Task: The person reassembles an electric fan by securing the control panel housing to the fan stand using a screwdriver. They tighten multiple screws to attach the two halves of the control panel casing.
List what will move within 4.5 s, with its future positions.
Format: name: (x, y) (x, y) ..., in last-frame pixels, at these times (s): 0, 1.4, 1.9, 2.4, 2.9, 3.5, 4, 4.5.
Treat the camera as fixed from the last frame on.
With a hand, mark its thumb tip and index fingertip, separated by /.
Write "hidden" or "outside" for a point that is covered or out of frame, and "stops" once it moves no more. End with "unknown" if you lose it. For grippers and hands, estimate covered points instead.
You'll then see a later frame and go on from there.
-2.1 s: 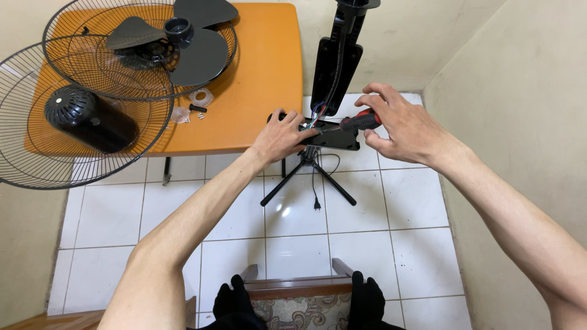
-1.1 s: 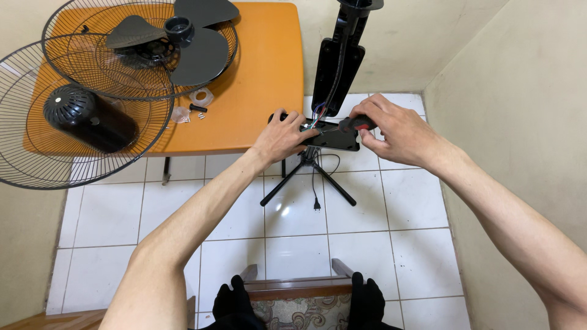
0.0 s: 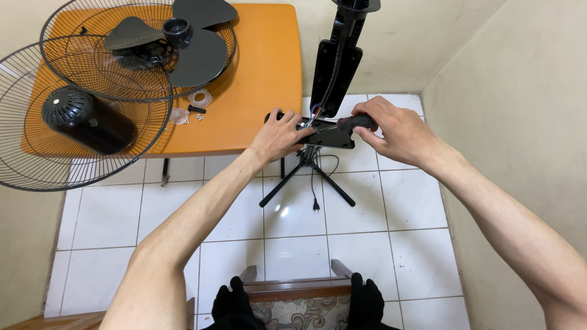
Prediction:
right hand: (359, 132)/(357, 115) (364, 129)/(366, 108) (364, 132)/(368, 111) (363, 133)/(367, 112) (362, 131)/(372, 112) (365, 131)/(375, 113) stops

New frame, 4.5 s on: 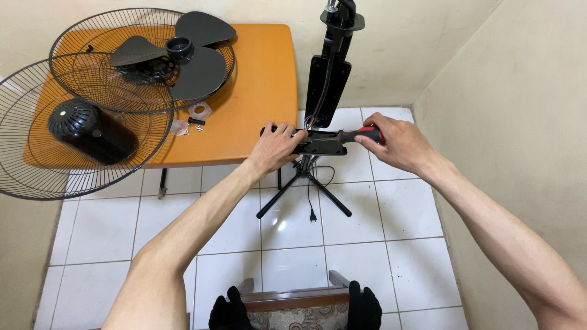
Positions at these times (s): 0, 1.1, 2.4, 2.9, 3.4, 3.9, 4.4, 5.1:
red and black screwdriver: (349, 137) (351, 131) (349, 126) (356, 121) (353, 120) (356, 128) stops
black control panel cover with white buttons: (306, 142) (316, 147) (315, 142) (320, 145) stops
left hand: (296, 157)/(302, 134) (305, 162)/(314, 137) stops
right hand: (359, 141)/(368, 129) (350, 127)/(366, 113) (355, 130)/(362, 106) (360, 114)/(373, 97) (358, 117)/(365, 101) (364, 124)/(378, 109) (362, 117)/(374, 105) (362, 130)/(367, 105)

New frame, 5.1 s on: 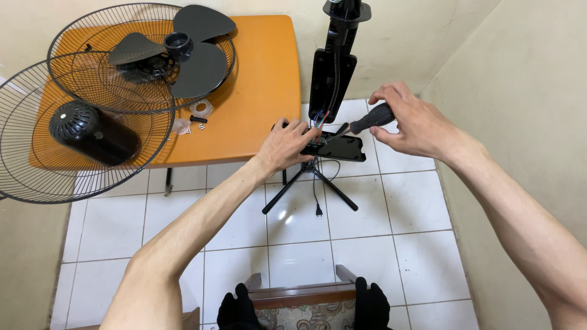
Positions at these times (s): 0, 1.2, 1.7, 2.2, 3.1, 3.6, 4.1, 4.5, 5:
right hand: (368, 128)/(373, 100) (366, 134)/(369, 104) (369, 137)/(370, 110) (362, 122)/(368, 105) (368, 129)/(370, 107) (374, 132)/(371, 107) (368, 128)/(369, 107) (368, 123)/(378, 113) (371, 120)/(383, 113)

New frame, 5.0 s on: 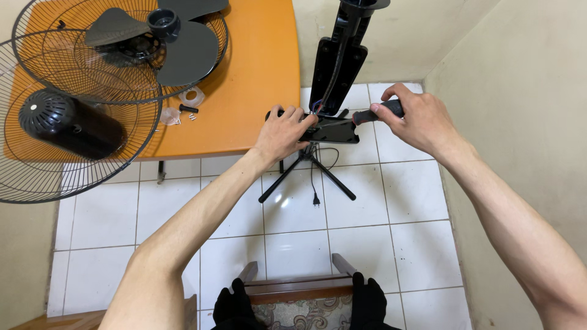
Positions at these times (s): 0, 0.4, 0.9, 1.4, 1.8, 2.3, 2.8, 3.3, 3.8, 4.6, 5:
red and black screwdriver: (363, 116) (365, 117) (361, 118) (361, 119) (367, 116) (369, 136) (383, 114) (358, 128) (371, 103) (402, 8) (399, 7)
black control panel cover with white buttons: (314, 127) (314, 127) (314, 129) (311, 126) (314, 126) (313, 127) (323, 137) (331, 128) (329, 106) (331, 81) (332, 77)
left hand: (306, 145)/(312, 122) (306, 144)/(311, 122) (305, 146)/(312, 122) (304, 143)/(308, 119) (306, 142)/(308, 118) (306, 144)/(310, 119) (304, 143)/(316, 115) (322, 118)/(328, 81) (311, 89)/(301, 61) (330, 69)/(327, 41) (329, 57)/(324, 29)
right hand: (375, 111)/(389, 104) (380, 120)/(390, 101) (370, 118)/(383, 103) (373, 122)/(384, 108) (380, 116)/(392, 105) (384, 147)/(387, 134) (370, 134)/(380, 128) (342, 143)/(349, 136) (340, 120)/(361, 122) (369, 28)/outside (366, 26)/outside

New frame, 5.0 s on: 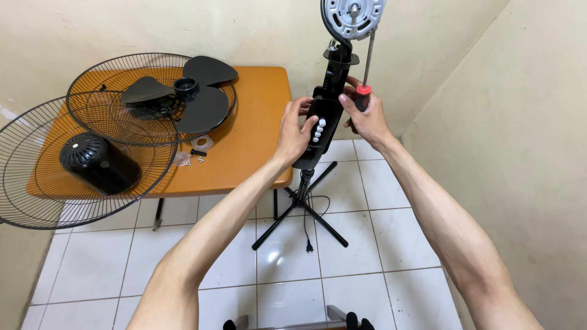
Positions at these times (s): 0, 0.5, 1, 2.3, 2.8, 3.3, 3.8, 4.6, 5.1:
red and black screwdriver: (365, 85) (362, 89) (349, 96) (368, 113) (363, 152) (360, 132) (341, 111) (364, 98) (365, 96)
black control panel cover with white buttons: (318, 132) (321, 126) (321, 122) (313, 144) (313, 155) (325, 155) (316, 143) (325, 126) (328, 123)
left hand: (316, 118)/(312, 98) (318, 114)/(310, 92) (343, 120)/(297, 90) (320, 121)/(278, 97) (279, 128)/(252, 138) (315, 159)/(310, 130) (314, 140)/(309, 120) (319, 117)/(315, 97) (325, 119)/(308, 90)
right hand: (342, 97)/(346, 77) (336, 109)/(344, 91) (329, 115)/(337, 99) (348, 122)/(350, 127) (349, 175)/(352, 166) (348, 152)/(348, 138) (331, 129)/(343, 106) (343, 109)/(349, 103) (343, 106)/(350, 101)

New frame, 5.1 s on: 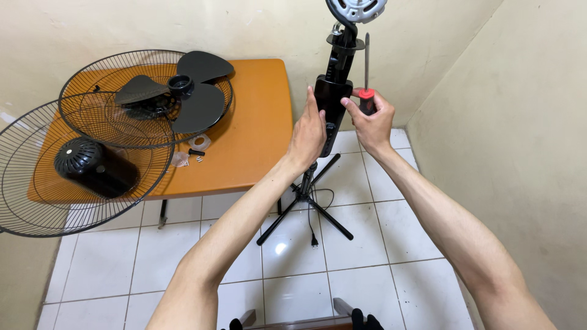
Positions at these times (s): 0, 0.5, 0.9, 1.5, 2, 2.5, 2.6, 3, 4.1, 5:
left hand: (325, 114)/(306, 84) (340, 118)/(308, 85) (343, 111)/(308, 85) (342, 114)/(306, 88) (341, 112)/(304, 88) (343, 113)/(304, 89) (342, 112)/(304, 90) (342, 110)/(303, 90) (342, 110)/(300, 93) (340, 116)/(305, 95)

